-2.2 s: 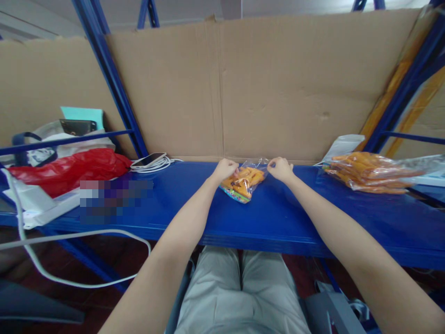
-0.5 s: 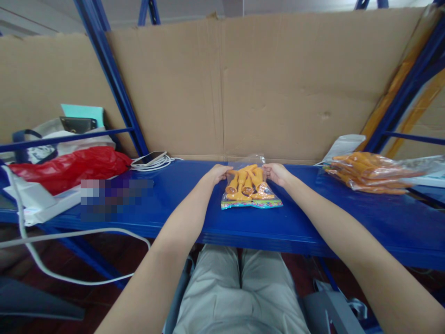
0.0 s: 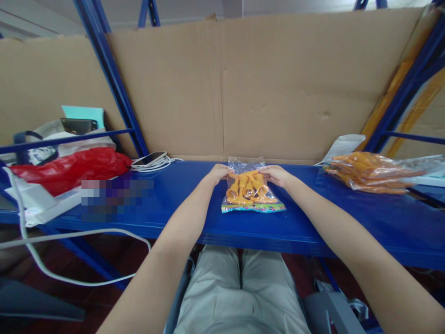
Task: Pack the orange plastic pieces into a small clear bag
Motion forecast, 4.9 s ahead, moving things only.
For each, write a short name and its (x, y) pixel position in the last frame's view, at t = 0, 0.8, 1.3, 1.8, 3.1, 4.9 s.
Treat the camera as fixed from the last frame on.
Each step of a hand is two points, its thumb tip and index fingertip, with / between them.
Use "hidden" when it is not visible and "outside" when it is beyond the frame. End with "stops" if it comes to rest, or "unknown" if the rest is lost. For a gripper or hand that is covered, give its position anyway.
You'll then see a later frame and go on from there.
small clear bag of orange plastic pieces: (250, 187) (249, 187) (249, 187) (249, 186) (251, 184) (252, 178)
left hand: (236, 172)/(234, 172) (234, 170)/(234, 167) (230, 175)/(232, 171) (224, 175)/(231, 177) (236, 171)/(230, 176) (245, 169)/(244, 171)

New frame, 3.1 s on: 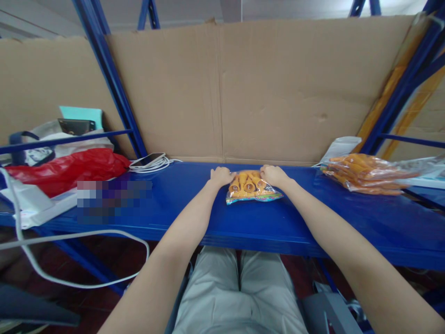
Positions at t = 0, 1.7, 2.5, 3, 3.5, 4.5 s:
left hand: (235, 172)/(229, 177) (243, 170)/(243, 172) (242, 169)/(238, 173) (247, 168)/(248, 169) (246, 169)/(246, 170) (244, 169)/(244, 172)
right hand: (262, 172)/(261, 175) (257, 174)/(249, 175) (256, 176)/(251, 171) (257, 178)/(248, 170) (254, 175)/(241, 174) (257, 174)/(246, 173)

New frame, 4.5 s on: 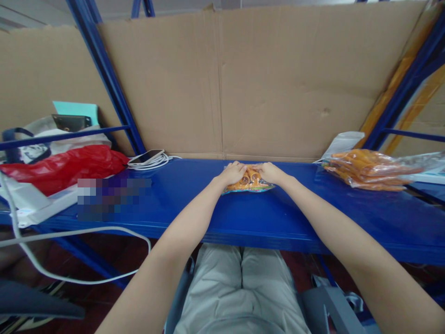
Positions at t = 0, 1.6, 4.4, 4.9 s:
right hand: (258, 171)/(247, 170) (253, 167)/(259, 178) unknown

